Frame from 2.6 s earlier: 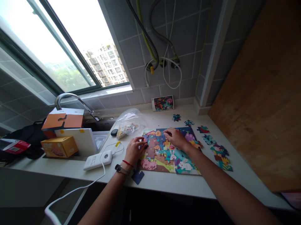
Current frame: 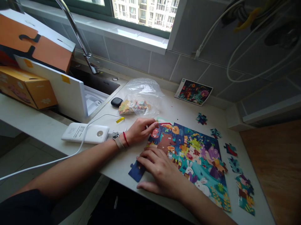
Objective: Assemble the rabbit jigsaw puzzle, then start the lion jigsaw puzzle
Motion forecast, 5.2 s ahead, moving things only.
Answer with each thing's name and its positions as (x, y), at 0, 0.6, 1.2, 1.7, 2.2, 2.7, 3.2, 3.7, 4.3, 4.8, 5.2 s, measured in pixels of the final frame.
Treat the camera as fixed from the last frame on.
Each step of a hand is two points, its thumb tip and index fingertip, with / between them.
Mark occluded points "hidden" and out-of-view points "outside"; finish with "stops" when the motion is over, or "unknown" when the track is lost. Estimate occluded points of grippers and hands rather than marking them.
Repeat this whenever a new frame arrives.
dark blue corner puzzle piece: (136, 171) (138, 172) (146, 164) (145, 163) stops
left hand: (158, 124)/(157, 130) (160, 126)/(154, 133) (160, 128)/(154, 134) (160, 129)/(156, 134) (159, 126)/(157, 132) (158, 123)/(158, 129) (158, 125)/(159, 131) (160, 128)/(160, 133) (163, 139)/(174, 133) (148, 117)/(160, 118) (145, 114)/(158, 122)
right hand: (136, 188)/(135, 161) (132, 188)/(137, 165) (148, 162)/(154, 163) (162, 146)/(162, 153) (149, 178)/(148, 157) (148, 174)/(145, 156) (148, 177)/(146, 155) (152, 159)/(152, 139) (148, 147)/(136, 137) (148, 169)/(150, 153) (145, 168)/(148, 156)

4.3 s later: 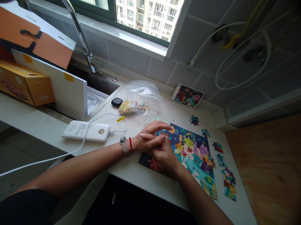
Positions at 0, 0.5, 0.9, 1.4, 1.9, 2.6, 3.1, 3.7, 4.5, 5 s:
dark blue corner puzzle piece: (144, 159) (144, 159) (145, 158) (155, 132) (158, 121) stops
left hand: (163, 136)/(172, 130) (150, 116)/(160, 118) (147, 114)/(157, 121) (150, 112)/(158, 119) (152, 112)/(158, 114) (154, 113)/(158, 119) (154, 114)/(157, 119) (155, 114)/(158, 119) (153, 111)/(152, 123) (157, 114)/(153, 124)
right hand: (148, 143)/(138, 135) (148, 165)/(150, 150) (144, 164)/(148, 153) (158, 135)/(159, 129) (157, 117)/(162, 118) (159, 117)/(159, 118) (160, 119)/(159, 118) (199, 125)/(193, 124) (248, 171)/(242, 167) (235, 166)/(228, 164)

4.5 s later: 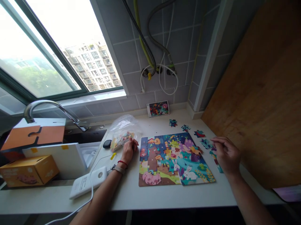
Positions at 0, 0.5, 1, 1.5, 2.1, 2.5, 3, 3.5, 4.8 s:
teal puzzle piece with yellow back: (173, 123) (173, 123) (173, 123) (173, 123) (172, 122) (172, 122) (161, 128) (150, 143) (160, 145)
left hand: (131, 137)/(138, 146) (134, 138)/(139, 146) (136, 140)/(141, 147) (136, 140)/(141, 146) (133, 138)/(140, 144) (132, 137)/(140, 144) (139, 140)/(141, 146) (147, 146)/(148, 144) (160, 148)/(159, 143)
right hand: (215, 141)/(211, 141) (207, 144)/(202, 145) (203, 144)/(198, 146) (201, 140)/(200, 140) (170, 125)/(176, 121) (169, 125)/(174, 122) (160, 127)/(164, 127) (152, 148)/(153, 147) (181, 135)/(182, 137)

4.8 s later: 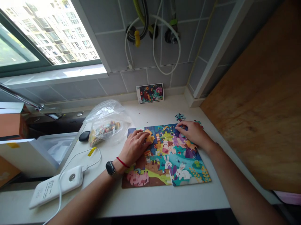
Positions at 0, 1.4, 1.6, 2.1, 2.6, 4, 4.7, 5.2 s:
teal puzzle piece with yellow back: (150, 138) (150, 139) (151, 140) (152, 140) (151, 142) (145, 150) stops
dark blue edge puzzle piece: hidden (178, 128) (179, 129) (173, 124) (167, 124) hidden (152, 142) (150, 141)
left hand: (150, 142)/(150, 135) (149, 143)/(151, 142) (149, 144)/(152, 143) (150, 145)/(152, 144) (152, 148)/(152, 144) (147, 144)/(147, 133) (147, 142)/(146, 133) (145, 139)/(146, 138)
right hand: (176, 127)/(176, 128) (174, 132)/(176, 125) (174, 132)/(178, 128) (175, 124)/(175, 125) (172, 127)/(169, 127) (159, 151)/(154, 149) (154, 144)/(159, 135) (154, 142)/(159, 142)

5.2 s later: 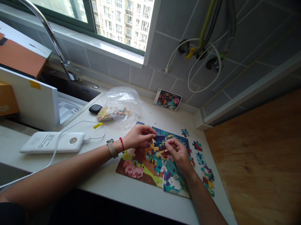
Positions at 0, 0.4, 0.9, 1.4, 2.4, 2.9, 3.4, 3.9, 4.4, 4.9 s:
teal puzzle piece with yellow back: (154, 146) (154, 146) (154, 146) (154, 146) (154, 146) (154, 146) (154, 145) (155, 145) (159, 142) (159, 143)
dark blue edge puzzle piece: (159, 141) (155, 134) (146, 127) (146, 128) (147, 128) (146, 129) (146, 128) stops
left hand: (157, 137)/(155, 136) (153, 131)/(153, 131) (145, 121)/(145, 122) (144, 128)/(147, 127) (141, 128)/(146, 129) (142, 128)/(148, 130) (144, 135)/(151, 138) (148, 137)/(152, 138) (156, 140)/(149, 144) (158, 140)/(147, 144)
right hand: (166, 143)/(166, 146) (164, 144)/(165, 140) (163, 144)/(161, 145) (161, 147)/(160, 147) (161, 147)/(159, 147) (158, 151)/(159, 140) (158, 149)/(157, 141) (158, 149)/(158, 142) (162, 148)/(160, 145) (160, 152)/(159, 141)

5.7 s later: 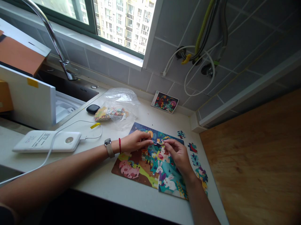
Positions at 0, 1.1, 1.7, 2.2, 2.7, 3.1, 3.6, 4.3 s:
left hand: (154, 143)/(145, 146) (153, 137)/(152, 141) (152, 141)/(154, 139) (152, 140)/(155, 140) (152, 142)/(154, 139) (152, 144)/(154, 140) (152, 145)/(153, 140) (152, 146)/(152, 142)
right hand: (165, 143)/(164, 143) (157, 153)/(157, 148) (159, 150)/(160, 145) (159, 150)/(160, 145) (160, 150)/(162, 147) (160, 150)/(162, 146) (160, 150)/(162, 146) (166, 143)/(163, 140)

